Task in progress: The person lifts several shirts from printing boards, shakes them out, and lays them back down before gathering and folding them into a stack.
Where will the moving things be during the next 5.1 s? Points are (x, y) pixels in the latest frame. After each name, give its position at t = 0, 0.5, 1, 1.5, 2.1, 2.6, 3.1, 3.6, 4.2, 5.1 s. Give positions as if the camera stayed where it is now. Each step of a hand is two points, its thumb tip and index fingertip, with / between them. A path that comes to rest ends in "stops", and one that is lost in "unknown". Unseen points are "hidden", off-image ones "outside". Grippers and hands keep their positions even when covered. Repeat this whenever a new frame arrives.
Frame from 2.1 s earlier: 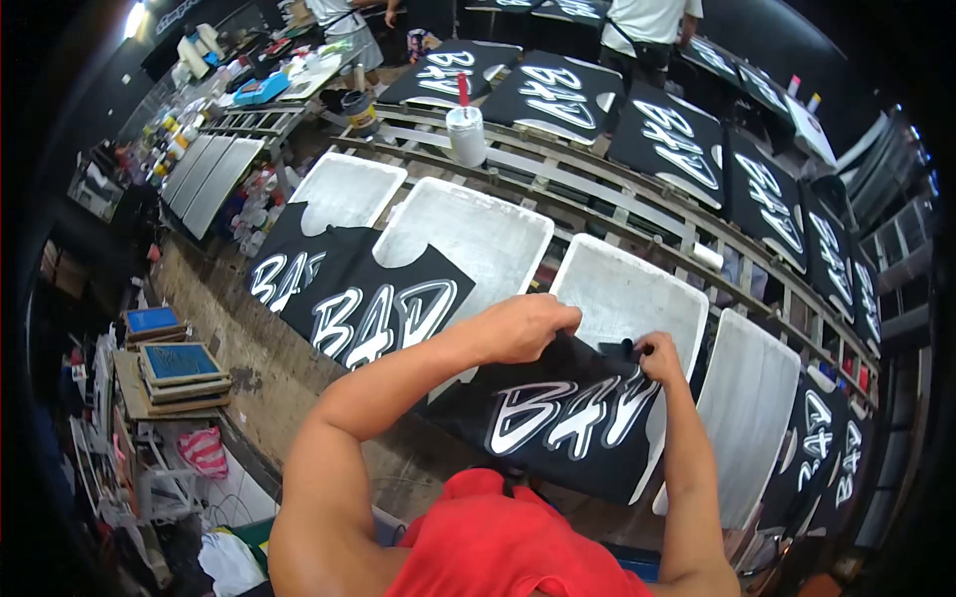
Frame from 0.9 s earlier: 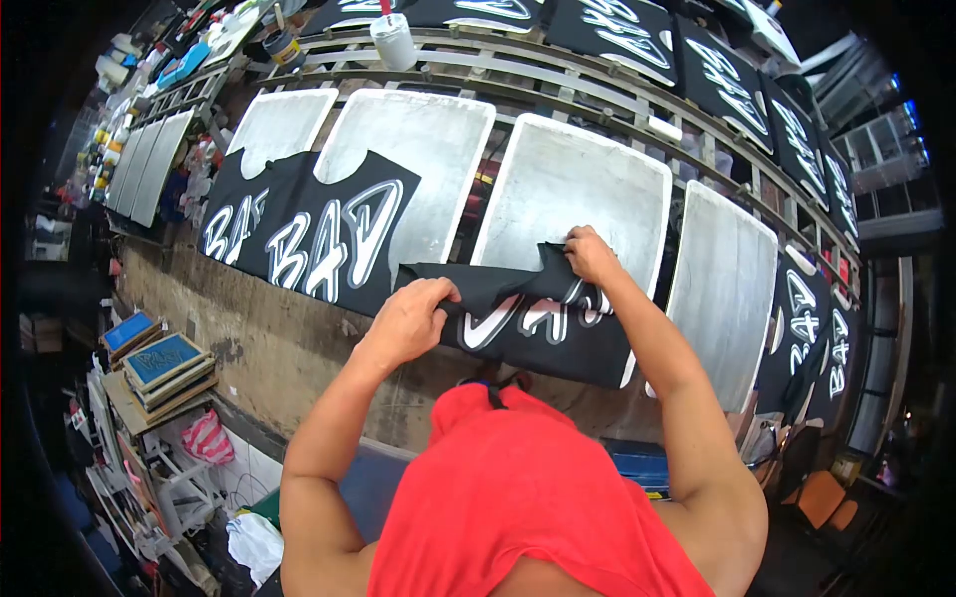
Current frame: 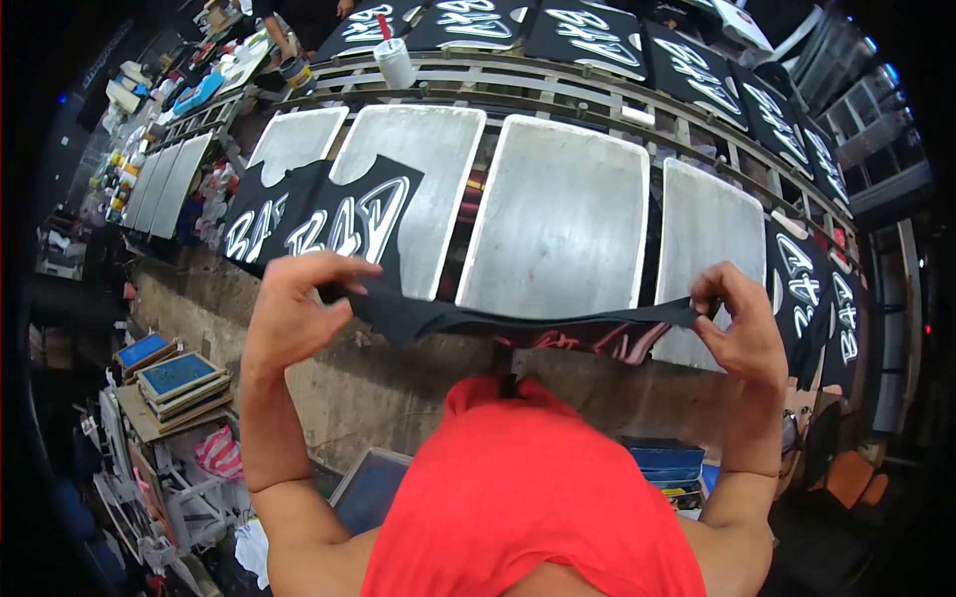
black BAD print shirt: (530, 328) (396, 372) (264, 334) (214, 260) (334, 222) (331, 221) (333, 224) (323, 219) (316, 207) (215, 252)
left hand: (344, 295)/(369, 271) (256, 351)/(267, 333) (208, 329)/(215, 316) (170, 232)/(180, 226) (307, 168)/(308, 165) (306, 169)/(306, 164) (305, 167)/(306, 165) (295, 166)/(298, 164) (278, 171)/(281, 166) (195, 264)/(195, 260)
right hand: (693, 309)/(691, 296) (598, 324)/(577, 315) (366, 328)/(355, 317) (308, 234)/(303, 233) (397, 169)/(408, 165) (393, 162)/(400, 159) (399, 165)/(401, 161) (392, 167)/(398, 160) (389, 168)/(395, 160) (245, 253)/(244, 242)

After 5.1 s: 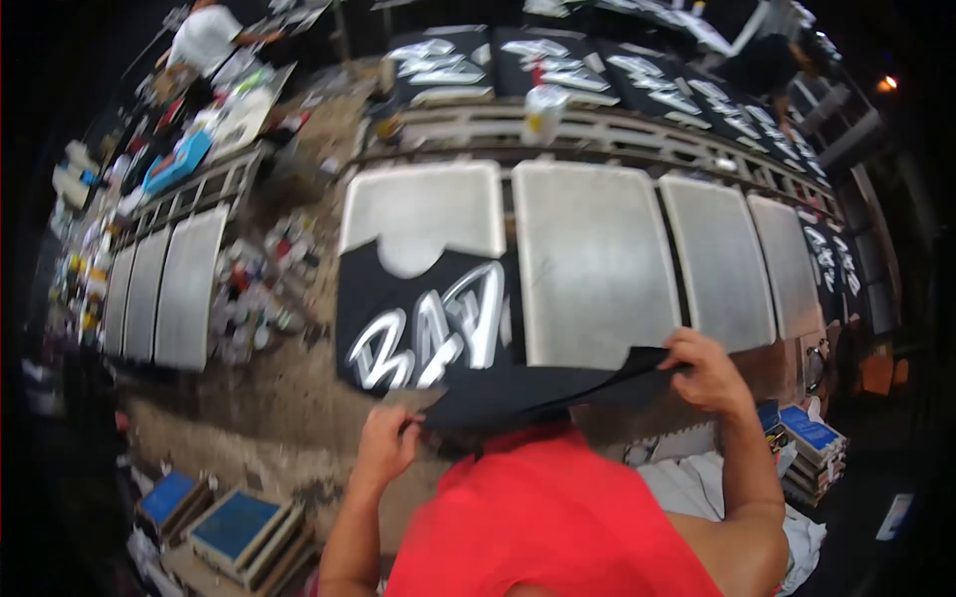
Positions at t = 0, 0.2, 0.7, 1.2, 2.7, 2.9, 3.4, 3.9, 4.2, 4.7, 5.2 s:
black BAD print shirt: (538, 393) (436, 457) (350, 461) (404, 320) (405, 309) (407, 312) (404, 306) (403, 309) (399, 305) (402, 304) (408, 310)
left hand: (414, 423)/(416, 417) (326, 465)/(328, 459) (242, 438)/(247, 432) (327, 251)/(327, 249) (349, 254)/(355, 245) (356, 249)/(354, 243) (373, 248)/(381, 237) (370, 258)/(375, 251) (357, 263)/(365, 251) (339, 251)/(348, 248) (366, 242)/(366, 240)
right hand: (681, 369)/(674, 358) (621, 452)/(613, 439) (526, 466)/(521, 454) (477, 251)/(483, 247) (473, 254)/(471, 247) (473, 245)/(477, 238) (443, 255)/(437, 247) (421, 272)/(415, 259) (401, 284)/(399, 272) (480, 269)/(481, 258) (484, 256)/(489, 250)

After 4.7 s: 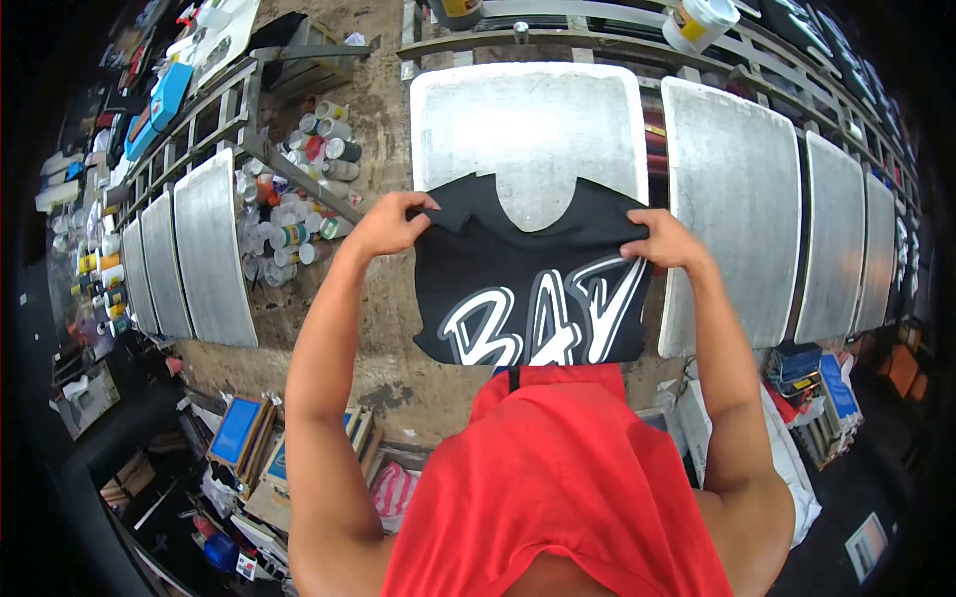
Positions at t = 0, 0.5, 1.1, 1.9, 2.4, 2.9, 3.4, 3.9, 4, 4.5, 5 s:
black BAD print shirt: (530, 296) (532, 292) (533, 294) (535, 292) (535, 292) (536, 292) (537, 298) (536, 308) (535, 308) (533, 321) (520, 345)
left hand: (422, 216)/(434, 207) (457, 188)/(455, 182) (472, 185)/(476, 180) (472, 183)/(472, 178) (473, 194)/(473, 187) (471, 186)/(474, 180) (442, 219)/(441, 210) (441, 257)/(437, 245) (439, 258)/(436, 246) (447, 294)/(454, 279) (418, 319)/(420, 297)
right hand: (631, 246)/(629, 224) (630, 217)/(635, 208) (633, 218)/(637, 210) (632, 215)/(636, 209) (633, 215)/(637, 210) (633, 215)/(637, 209) (630, 213)/(634, 207) (625, 217)/(624, 210) (626, 216)/(624, 208) (615, 219)/(616, 204) (641, 253)/(638, 239)

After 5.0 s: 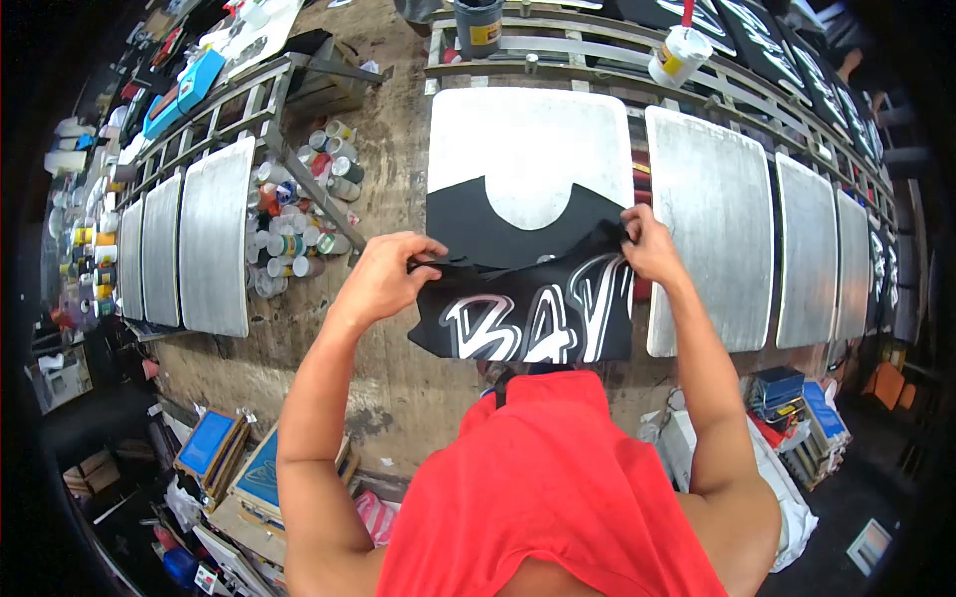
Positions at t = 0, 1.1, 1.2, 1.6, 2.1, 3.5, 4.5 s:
black BAD print shirt: (526, 310) (498, 481) (504, 480) (525, 304) (531, 281) (530, 291) (551, 411)
left hand: (437, 269)/(441, 248) (393, 476)/(374, 455) (384, 472)/(370, 454) (418, 224)/(412, 206) (444, 195)/(434, 179) (431, 226)/(435, 229) (104, 260)/(115, 180)
right hand: (630, 240)/(627, 228) (660, 463)/(645, 453) (667, 464)/(650, 455) (642, 228)/(635, 220) (611, 204)/(621, 198) (625, 236)/(628, 228) (897, 244)/(883, 194)

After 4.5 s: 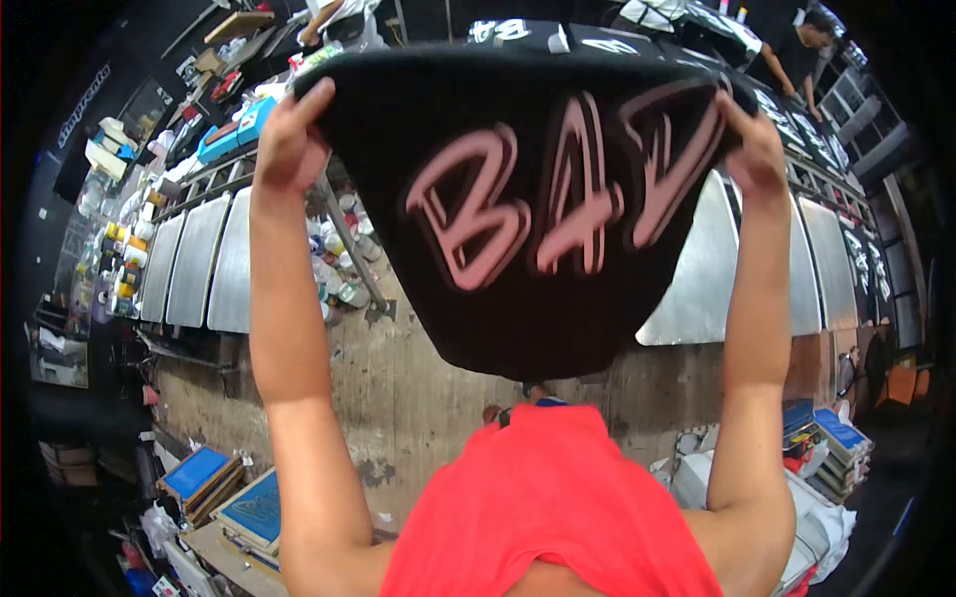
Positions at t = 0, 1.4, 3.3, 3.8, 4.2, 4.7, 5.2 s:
black BAD print shirt: (530, 209) (585, 257) stops
left hand: (326, 83)/(342, 64) (420, 285)/(412, 282) (462, 456)/(455, 461) (716, 373)/(713, 376) (786, 369)/(782, 371) (866, 330)/(864, 328) (876, 318)/(878, 312)
right hand: (725, 97)/(713, 85) (633, 262)/(641, 259) (674, 485)/(674, 485) (742, 474)/(744, 466) (767, 460)/(764, 458) (782, 455)/(779, 459) (861, 409)/(859, 410)

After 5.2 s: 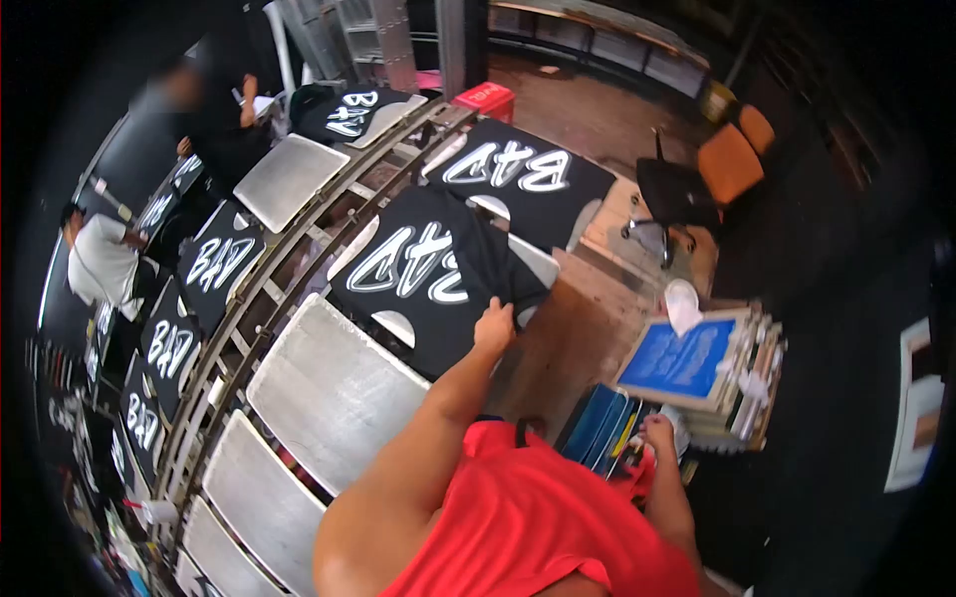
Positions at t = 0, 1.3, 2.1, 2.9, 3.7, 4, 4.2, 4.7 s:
black BAD print shirt: (433, 272) (387, 105) (340, 189) (473, 316) (441, 303) stops
left hand: (510, 319)/(506, 302) outside (69, 300)/(64, 289) (509, 519)/(501, 514) (540, 381)/(532, 385) (570, 302)/(562, 308) (568, 246)/(559, 249) (545, 210)/(542, 222)
right hand: (644, 413)/(642, 416) (529, 64)/(512, 57) outside (641, 234)/(625, 222) (627, 196)/(624, 217) (611, 160)/(596, 179) (597, 132)/(586, 139) (596, 190)/(586, 198)

